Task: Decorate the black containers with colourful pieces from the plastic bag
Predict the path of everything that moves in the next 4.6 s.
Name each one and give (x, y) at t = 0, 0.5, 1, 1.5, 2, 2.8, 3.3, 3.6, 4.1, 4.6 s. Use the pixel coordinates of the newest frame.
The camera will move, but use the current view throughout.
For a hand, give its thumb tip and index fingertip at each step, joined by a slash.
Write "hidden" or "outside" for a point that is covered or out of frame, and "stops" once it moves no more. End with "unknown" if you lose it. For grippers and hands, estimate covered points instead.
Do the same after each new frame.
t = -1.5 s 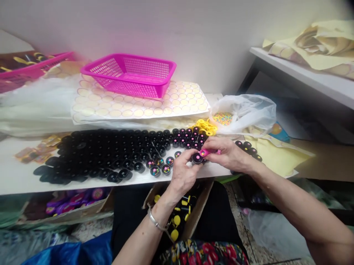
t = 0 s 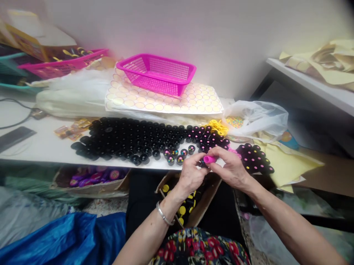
black round container: (202, 163) (191, 167) (163, 164) (162, 160) (164, 158) stops
small pink scoop: (209, 159) (202, 156) (252, 112) (244, 123) (245, 120) (248, 115) (245, 118) (244, 120) (239, 116) (239, 119)
black round container: hidden hidden hidden hidden hidden (233, 122) (237, 122) (235, 124) (220, 146) (190, 140)
left hand: (210, 168)/(213, 156) (194, 173)/(194, 162) (166, 166)/(162, 160) (166, 165)/(158, 157) (209, 159)/(207, 151) (234, 126)/(236, 123) (240, 128)/(240, 124) (239, 129)/(240, 123) (223, 150)/(223, 144) (191, 144)/(192, 136)
right hand: (211, 161)/(209, 161) (200, 160)/(203, 156) (246, 116)/(251, 114) (243, 124)/(242, 124) (234, 124)/(232, 124) (247, 119)/(242, 119) (244, 120)/(240, 122) (243, 119)/(240, 120) (237, 118)/(238, 118) unknown

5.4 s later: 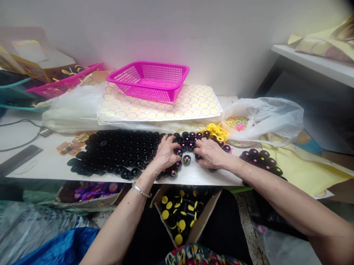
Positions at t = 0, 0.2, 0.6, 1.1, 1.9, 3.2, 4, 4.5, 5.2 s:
black round container: hidden hidden hidden hidden (216, 163) (226, 133) (221, 135) (220, 135) (226, 125)
left hand: (180, 158)/(181, 150) (181, 157)/(182, 150) (182, 159)/(182, 152) (182, 153)/(182, 147) (214, 168)/(218, 162) (235, 137)/(230, 130) (230, 140)/(225, 134) (228, 142)/(225, 132) (229, 131)/(230, 124)
right hand: (200, 160)/(199, 156) (200, 159)/(199, 156) (200, 158)/(199, 157) (199, 159)/(198, 156) (270, 131)/(267, 134) (241, 127)/(238, 128) (234, 127)/(234, 127) unknown

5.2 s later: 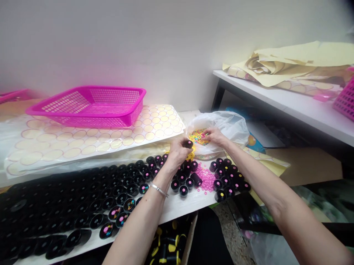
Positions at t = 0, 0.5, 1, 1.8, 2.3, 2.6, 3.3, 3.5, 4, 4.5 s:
black round container: (189, 144) (197, 139) (195, 142) (181, 189) (185, 171) (191, 154) (194, 152) (194, 153) (190, 164) (174, 212)
left hand: (193, 150)/(193, 143) (200, 145)/(202, 139) (201, 147)/(201, 141) (186, 194)/(185, 184) (191, 178)/(188, 166) (199, 160)/(196, 151) (202, 156)/(201, 148) (200, 158)/(200, 150) (194, 169)/(195, 160) (177, 214)/(178, 203)
right hand: (201, 139)/(202, 137) (203, 136)/(201, 139) (202, 136)/(201, 137) (199, 143)/(198, 144) (204, 139)/(201, 141) (201, 136)/(201, 138) (198, 148)/(196, 151) (198, 150)/(195, 152) (193, 162)/(192, 167) (176, 216)/(171, 212)

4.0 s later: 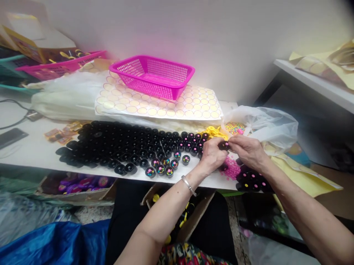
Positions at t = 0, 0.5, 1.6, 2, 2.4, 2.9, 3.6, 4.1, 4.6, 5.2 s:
small pink scoop: (240, 132) (240, 132) (237, 129) (236, 129) (233, 127) (234, 127) (235, 127) (236, 132) (236, 129) (239, 126)
black round container: (224, 146) (204, 176) hidden hidden hidden hidden hidden hidden hidden hidden
black round container: hidden hidden hidden hidden hidden (181, 138) (197, 136) (200, 135) (210, 136) (220, 136)
left hand: (227, 151)/(230, 143) (204, 179)/(207, 172) (182, 145)/(180, 145) (183, 145)/(179, 144) (182, 147)/(180, 146) (183, 140)/(181, 136) (203, 141)/(202, 134) (204, 140)/(204, 132) (213, 141)/(216, 134) (223, 142)/(224, 138)
right hand: (231, 144)/(227, 148) (207, 179)/(203, 175) (241, 131)/(239, 134) (235, 130)/(234, 130) (231, 131)/(228, 128) (233, 133)/(233, 134) (233, 130)/(231, 129) (235, 135)/(235, 136) (232, 133)/(233, 132) (238, 130)/(236, 130)

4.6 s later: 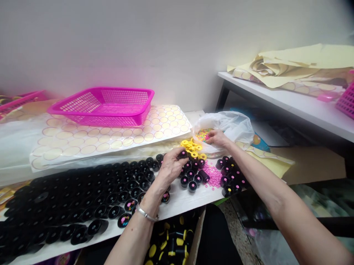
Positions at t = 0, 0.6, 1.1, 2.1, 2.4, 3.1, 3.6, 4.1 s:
small pink scoop: (208, 137) (209, 135) (210, 136) (199, 148) (203, 141) (213, 138) stops
black round container: (183, 155) (194, 151) (192, 151) (197, 152) (192, 156) (154, 167) hidden hidden
left hand: (187, 159)/(189, 151) (198, 156)/(198, 151) (196, 155)/(197, 149) (203, 158)/(203, 152) (198, 161)/(198, 153) (158, 174)/(161, 165) (162, 174)/(160, 168) (163, 174)/(159, 170)
right hand: (206, 142)/(206, 140) (210, 138)/(209, 139) (207, 141)/(208, 139) (200, 151)/(197, 152) (201, 144)/(200, 141) (211, 161)/(210, 155) (212, 233)/(208, 227) (197, 244)/(205, 249)

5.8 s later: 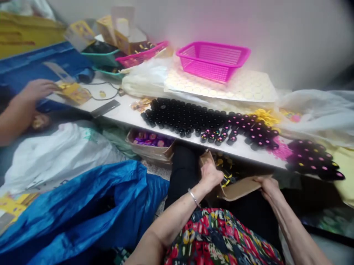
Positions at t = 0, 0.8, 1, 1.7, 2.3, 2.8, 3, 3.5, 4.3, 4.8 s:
small pink scoop: (296, 118) (296, 118) (296, 118) (296, 118) (294, 113) hidden hidden hidden (283, 113) (295, 104)
cardboard box of black and yellow parts: (231, 177) (215, 169) (216, 172) (214, 165) stops
black round container: hidden hidden hidden hidden hidden hidden hidden hidden (232, 109) (252, 96)
right hand: (253, 177)/(258, 176) (242, 168)/(242, 169) (243, 171)/(242, 172) (287, 169)/(281, 171) (294, 107)/(293, 108) (289, 115)/(286, 114) (290, 118)/(285, 118) (288, 116)/(284, 116) (284, 113)/(282, 112) (295, 104)/(296, 103)

